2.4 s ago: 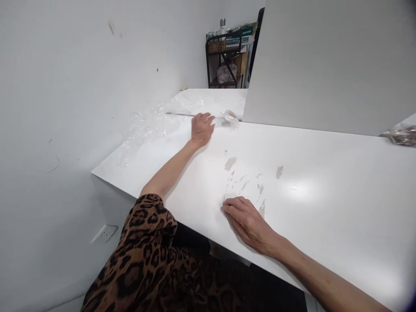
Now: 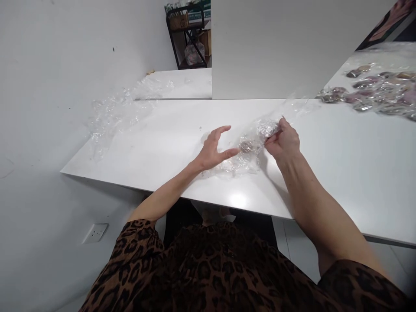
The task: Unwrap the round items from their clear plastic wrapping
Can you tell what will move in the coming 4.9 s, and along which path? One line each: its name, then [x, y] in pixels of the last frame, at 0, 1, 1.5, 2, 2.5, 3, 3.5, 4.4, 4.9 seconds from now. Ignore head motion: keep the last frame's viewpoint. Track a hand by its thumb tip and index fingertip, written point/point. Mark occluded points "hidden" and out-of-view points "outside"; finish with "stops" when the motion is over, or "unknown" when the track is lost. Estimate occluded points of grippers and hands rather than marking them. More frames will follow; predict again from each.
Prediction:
clear plastic wrap: [250, 147] [263, 141] [283, 164] [283, 169] [256, 188] [311, 225] [289, 228] [240, 185] [266, 191]
round gold item: [247, 146] [236, 135] [251, 140] [257, 140] [236, 162] hidden hidden [244, 161] [240, 159]
left hand: [241, 151]/[235, 132] [233, 91]/[229, 103] [237, 88]/[230, 100] [201, 114]/[197, 117] [211, 133]/[205, 134] [227, 121]/[219, 127] [211, 118]/[204, 124] [230, 145]/[225, 147] [233, 120]/[229, 121]
right hand: [280, 112]/[276, 120] [252, 119]/[256, 124] [249, 136]/[252, 124] [249, 136]/[249, 131] [226, 143]/[224, 140] [219, 157]/[232, 158] [214, 160]/[225, 162] [248, 127]/[255, 133] [235, 144]/[241, 141]

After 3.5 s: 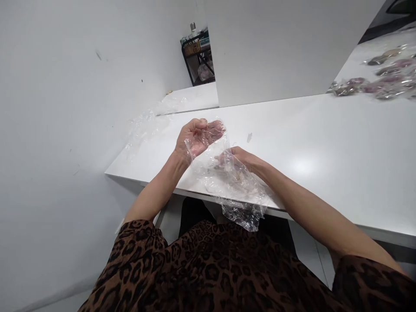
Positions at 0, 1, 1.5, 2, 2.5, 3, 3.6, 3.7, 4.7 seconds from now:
clear plastic wrap: [231, 180] [223, 168] [224, 165] [219, 163] [208, 157] [220, 81] [229, 106] [229, 104] [138, 119]
round gold item: hidden [244, 158] [241, 156] [239, 155] [216, 157] stops
round dark purple item: hidden [242, 131] [240, 134] [239, 136] [216, 140] [216, 140] hidden hidden hidden
left hand: [207, 122]/[202, 127] [229, 144]/[225, 146] [227, 122]/[225, 123] [199, 148]/[198, 149] [199, 125]/[199, 127] [187, 23]/[219, 25] [207, 86]/[217, 73] [207, 113]/[206, 92] [187, 126]/[176, 116]
right hand: [216, 157]/[226, 159] [249, 127]/[255, 132] [235, 143]/[241, 140] [284, 127]/[286, 123] [263, 129]/[263, 124] [271, 129]/[271, 125] [227, 125]/[228, 118] [223, 118]/[224, 119] [219, 142]/[220, 137]

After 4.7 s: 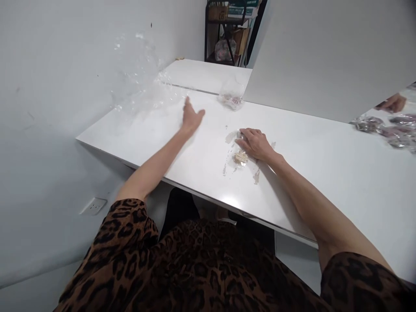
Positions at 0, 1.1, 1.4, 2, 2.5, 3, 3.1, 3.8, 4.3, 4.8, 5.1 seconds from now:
round gold item: [240, 159] [300, 168] hidden hidden hidden hidden hidden hidden hidden hidden hidden
clear plastic wrap: [231, 97] [231, 97] [231, 97] [231, 97] [227, 102] [244, 119] [243, 132] [254, 149] [258, 140] [233, 162] [219, 174]
left hand: [206, 109]/[194, 92] [214, 130]/[216, 117] [213, 129]/[215, 117] [214, 131]/[217, 120] [216, 131]/[221, 121] [215, 127]/[219, 122] [220, 125]/[223, 126] [248, 144]/[247, 145] [225, 130]/[226, 136] unknown
right hand: [238, 141]/[237, 134] [307, 156]/[307, 161] [402, 112]/[415, 114] [265, 126]/[270, 125] [226, 109]/[230, 102] [254, 133]/[259, 133] [257, 145]/[262, 143] [269, 146]/[268, 152] [298, 144]/[301, 146] [270, 149]/[259, 154] [255, 153]/[250, 147]

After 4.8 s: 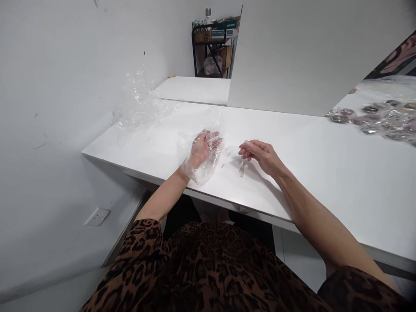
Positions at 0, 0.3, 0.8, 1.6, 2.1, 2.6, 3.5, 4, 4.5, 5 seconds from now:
clear plastic wrap: [221, 159] [209, 171] [222, 170] [241, 129] [276, 60] [221, 100] [178, 132] [160, 119] [165, 119] [166, 118]
round gold item: hidden hidden hidden [227, 156] [237, 157] stops
round pink item: hidden hidden hidden [229, 138] [241, 142] [241, 142] [241, 142] [240, 142] [240, 151] [238, 155]
right hand: [246, 143]/[241, 149] [235, 149]/[234, 145] [249, 145]/[248, 145] [279, 128]/[275, 128] [290, 123]/[284, 127] [302, 121]/[271, 125] [273, 131]/[277, 135] [237, 144]/[235, 138] [236, 153]/[235, 144] [236, 161]/[233, 155]

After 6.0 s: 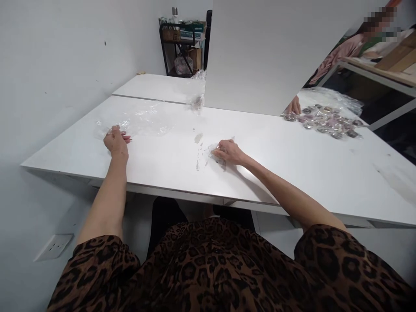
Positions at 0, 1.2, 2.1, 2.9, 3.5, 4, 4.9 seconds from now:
clear plastic wrap: [136, 120] [135, 119] hidden [128, 122] stops
clear plastic bundle of round items: [196, 102] [196, 102] [196, 102] [206, 117] [228, 140] [234, 139] [234, 143]
loose clear plastic sheet: [199, 80] [199, 80] [199, 80] [199, 80] [205, 102] [204, 98] [203, 90]
right hand: [213, 154]/[220, 152] [274, 119]/[280, 125] [218, 158]/[215, 159] [224, 151]/[221, 145] [233, 140]/[232, 137] [239, 134]/[240, 137] [236, 137]/[242, 135]

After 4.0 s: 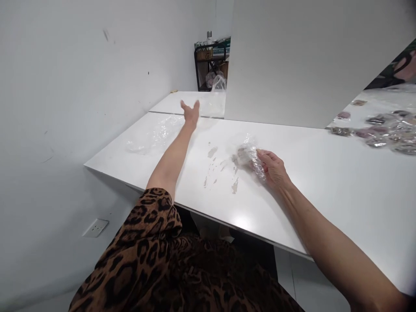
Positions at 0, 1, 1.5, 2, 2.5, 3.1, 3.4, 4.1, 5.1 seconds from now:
clear plastic bundle of round items: [248, 158] [249, 161] [245, 160] [258, 162] [245, 156] [256, 173] [254, 172] [245, 166] [228, 174]
right hand: [257, 151]/[260, 154] [252, 155]/[262, 152] [250, 156]/[257, 155] [287, 139]/[287, 146] [265, 148]/[256, 151] [253, 162]/[267, 146] [264, 154]/[276, 142] [275, 146]/[274, 147] [272, 143]/[253, 154]

